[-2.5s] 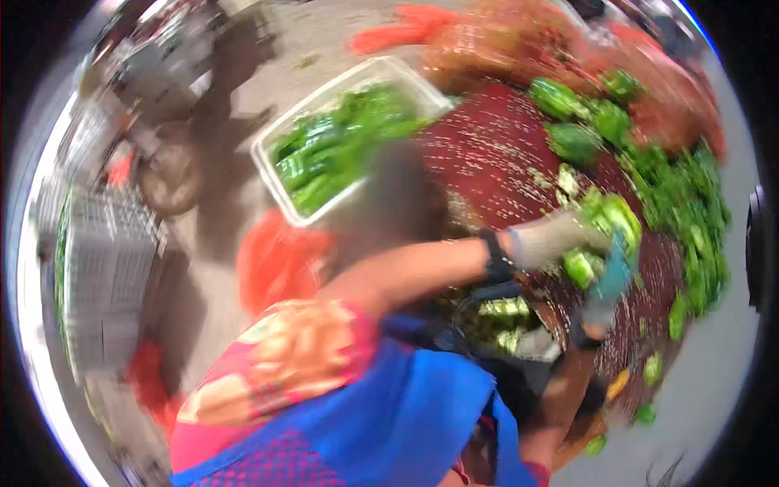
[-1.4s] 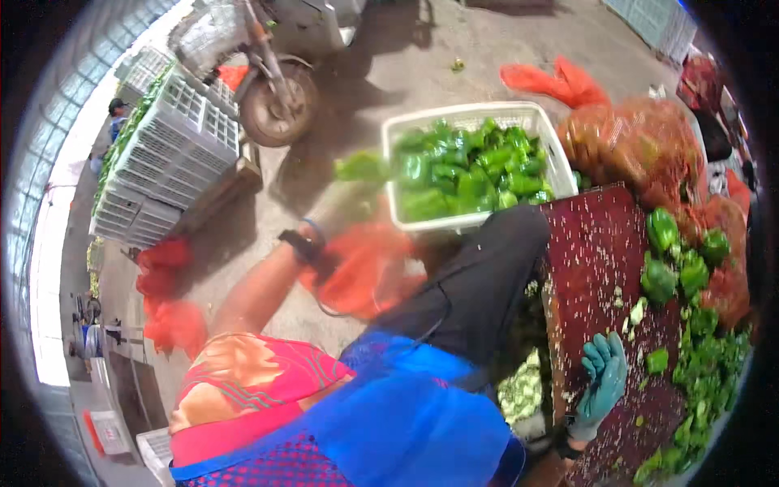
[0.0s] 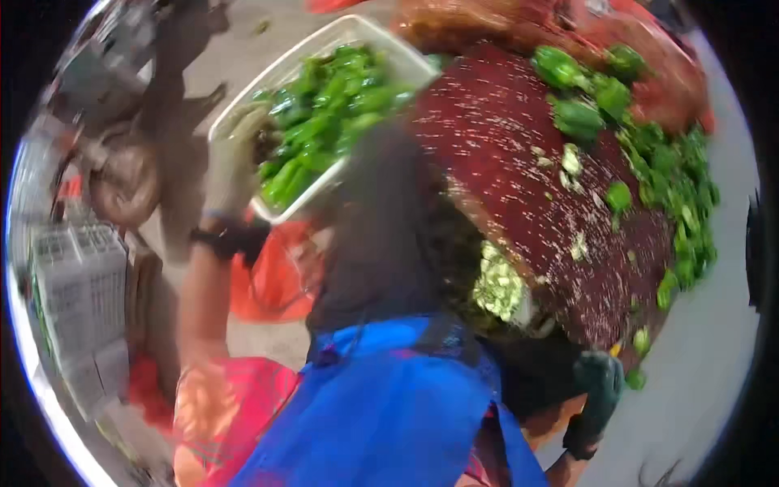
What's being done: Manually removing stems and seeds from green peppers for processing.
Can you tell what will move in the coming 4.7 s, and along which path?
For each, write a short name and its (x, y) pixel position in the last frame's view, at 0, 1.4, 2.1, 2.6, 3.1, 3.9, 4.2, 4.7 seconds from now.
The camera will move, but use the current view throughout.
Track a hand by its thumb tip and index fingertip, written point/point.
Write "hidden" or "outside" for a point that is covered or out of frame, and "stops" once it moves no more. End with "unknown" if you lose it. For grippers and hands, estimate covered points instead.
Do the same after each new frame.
pale green pepper core piece: (571, 159) (580, 185) (572, 246) (567, 260) (604, 259) (605, 249) (606, 251) hidden
left hand: (267, 115)/(275, 108) (586, 192)/(574, 172) (578, 258)/(576, 245) (567, 272)/(572, 257) (554, 278)/(550, 269) (616, 265)/(616, 260) (609, 269)/(596, 258) (429, 41)/(420, 36)
right hand: (593, 372)/(595, 357) (613, 254)/(608, 240) (579, 253)/(576, 259) (575, 260)/(571, 255) (618, 256)/(604, 255) (632, 256)/(613, 228) (609, 264)/(600, 242) (621, 252)/(613, 236)

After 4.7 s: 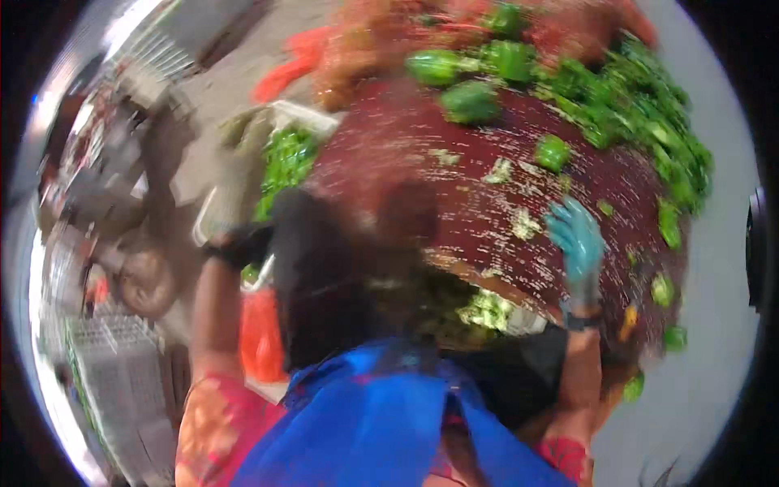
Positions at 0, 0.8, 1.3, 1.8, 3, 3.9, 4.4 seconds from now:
small green bell pepper: (551, 152) hidden hidden hidden (551, 170) (533, 183) (520, 177)
large green bell pepper: hidden (610, 125) (608, 118) (619, 136) (612, 145) (574, 206) (575, 193)
left hand: (275, 116)/(278, 112) (589, 133)/(590, 123) (585, 122)/(578, 118) (603, 140)/(593, 131) (588, 148)/(588, 150) (548, 221)/(575, 195) (556, 211)/(570, 191)
right hand: (578, 212)/(567, 199) (629, 237)/(601, 225) (630, 234)/(602, 220) (630, 235)/(607, 218) (646, 240)/(626, 221) (552, 234)/(574, 209) (566, 213)/(587, 191)

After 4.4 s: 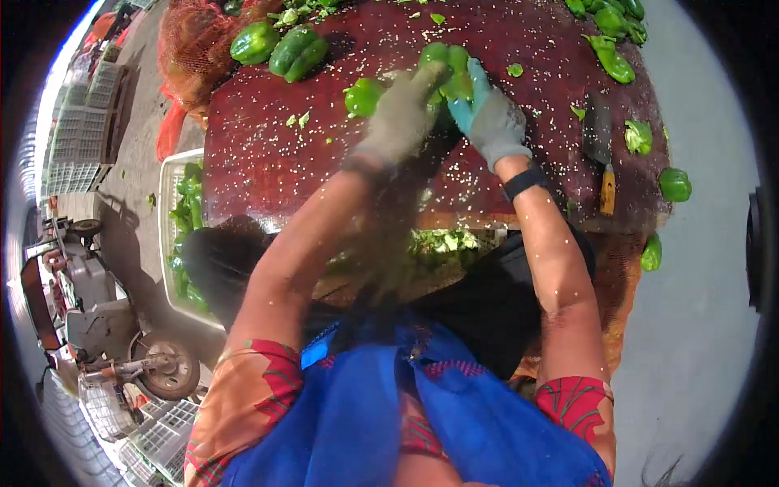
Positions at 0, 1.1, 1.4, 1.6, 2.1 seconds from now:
small green bell pepper: (363, 97) (297, 103) stops
large green bell pepper: (446, 73) (445, 73) (453, 73) (461, 69) (461, 87)
left hand: (441, 103)/(445, 74) (438, 82)/(428, 60) (448, 83)/(441, 69) (450, 78)/(441, 67) (415, 103)/(413, 96)
right hand: (459, 99)/(475, 63) (459, 98)/(462, 50) (464, 71)/(461, 51) (466, 62)/(467, 54) (511, 63)/(504, 63)

